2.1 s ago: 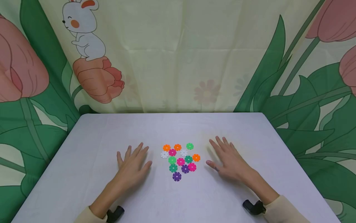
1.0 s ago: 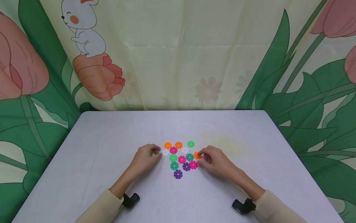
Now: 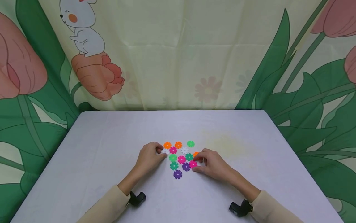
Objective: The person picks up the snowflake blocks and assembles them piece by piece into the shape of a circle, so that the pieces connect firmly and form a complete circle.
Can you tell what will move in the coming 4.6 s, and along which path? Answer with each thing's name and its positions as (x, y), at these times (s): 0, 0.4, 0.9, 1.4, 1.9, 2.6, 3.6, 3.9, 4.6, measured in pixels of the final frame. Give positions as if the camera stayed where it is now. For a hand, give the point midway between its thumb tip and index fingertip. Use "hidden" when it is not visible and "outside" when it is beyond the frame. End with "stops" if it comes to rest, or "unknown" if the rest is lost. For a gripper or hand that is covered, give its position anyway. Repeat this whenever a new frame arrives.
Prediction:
white snowflake block: (165, 152) (165, 153) (164, 154) (163, 158) (166, 162) (175, 169) (177, 172) stops
pink snowflake block: (193, 165) (194, 165) (198, 164) (198, 160) (196, 161) (187, 167) (185, 172) stops
left hand: (167, 153) (164, 154) (165, 155) (165, 160) (169, 164) (177, 172) (179, 176) stops
right hand: (195, 168) (196, 167) (198, 168) (201, 166) (200, 165) (192, 172) (190, 177) stops

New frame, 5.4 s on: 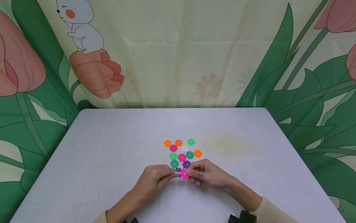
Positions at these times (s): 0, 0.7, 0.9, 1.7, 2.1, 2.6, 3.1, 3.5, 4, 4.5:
white snowflake block: (178, 173) (178, 173) (178, 171) (175, 167) (173, 164) (170, 165) stops
pink snowflake block: (185, 173) (185, 173) (185, 173) (181, 172) (178, 169) (176, 171) stops
left hand: (180, 177) (181, 177) (181, 176) (177, 169) (179, 172) stops
right hand: (190, 179) (189, 178) (188, 177) (186, 177) (183, 174) (180, 177) (195, 160) (199, 154) (202, 156) (202, 162)

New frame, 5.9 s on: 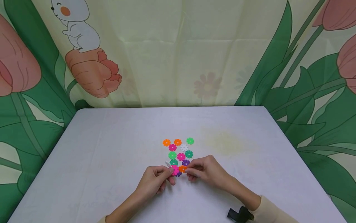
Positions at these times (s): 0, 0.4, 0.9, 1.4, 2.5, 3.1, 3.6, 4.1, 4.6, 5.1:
pink snowflake block: (175, 170) (174, 170) (174, 171) (174, 172) (173, 170) (168, 168) stops
orange snowflake block: (183, 169) (183, 169) (182, 170) (182, 171) (179, 170) (174, 171) (173, 174) (174, 174) stops
purple snowflake block: (186, 163) (186, 163) (186, 163) (186, 163) (186, 163) (186, 163) (186, 164) (188, 165) (186, 169) (183, 174)
left hand: (176, 174) (176, 175) (176, 175) (177, 176) (176, 176) (170, 172) stops
right hand: (187, 175) (187, 175) (185, 174) (185, 175) (183, 176) (187, 167) (188, 166) (191, 170) (190, 175) (187, 181)

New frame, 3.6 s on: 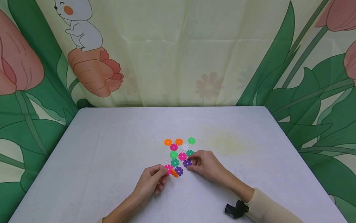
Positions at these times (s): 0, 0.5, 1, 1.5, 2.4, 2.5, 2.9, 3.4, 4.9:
purple snowflake block: (187, 164) (189, 165) (188, 168) (184, 174) (184, 175) (184, 176) (183, 176) (181, 177) (177, 176)
left hand: (170, 173) (171, 173) (171, 172) (171, 172) (173, 176) (173, 176) (173, 176) (172, 174) (178, 181)
right hand: (189, 166) (192, 170) (191, 175) (188, 181) (188, 181) (188, 182) (187, 182) (185, 183) (182, 180)

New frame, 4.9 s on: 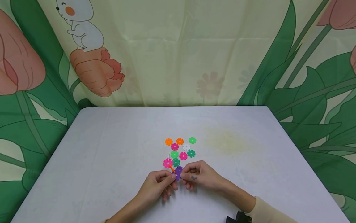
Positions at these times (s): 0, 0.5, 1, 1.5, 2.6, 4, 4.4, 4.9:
teal snowflake block: (191, 153) (191, 153) (191, 153) (192, 153) (192, 158) (183, 172) stops
right hand: (182, 180) (190, 166) (193, 155) (193, 156) (197, 165) (189, 178) stops

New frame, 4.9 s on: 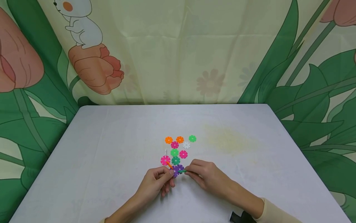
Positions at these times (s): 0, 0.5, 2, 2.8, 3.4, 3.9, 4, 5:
pink snowflake block: (165, 160) (163, 162) (164, 157) (165, 154) stops
orange snowflake block: (170, 165) (168, 167) (167, 163) (165, 161) stops
purple snowflake block: (174, 172) (173, 173) (170, 169) (166, 168) stops
teal snowflake block: (182, 171) (181, 172) (177, 171) (173, 173) stops
left hand: (177, 177) (176, 178) (177, 175) (170, 172) stops
right hand: (187, 176) (186, 177) (182, 177) (180, 176) (181, 171) (184, 173) (184, 173) (187, 178)

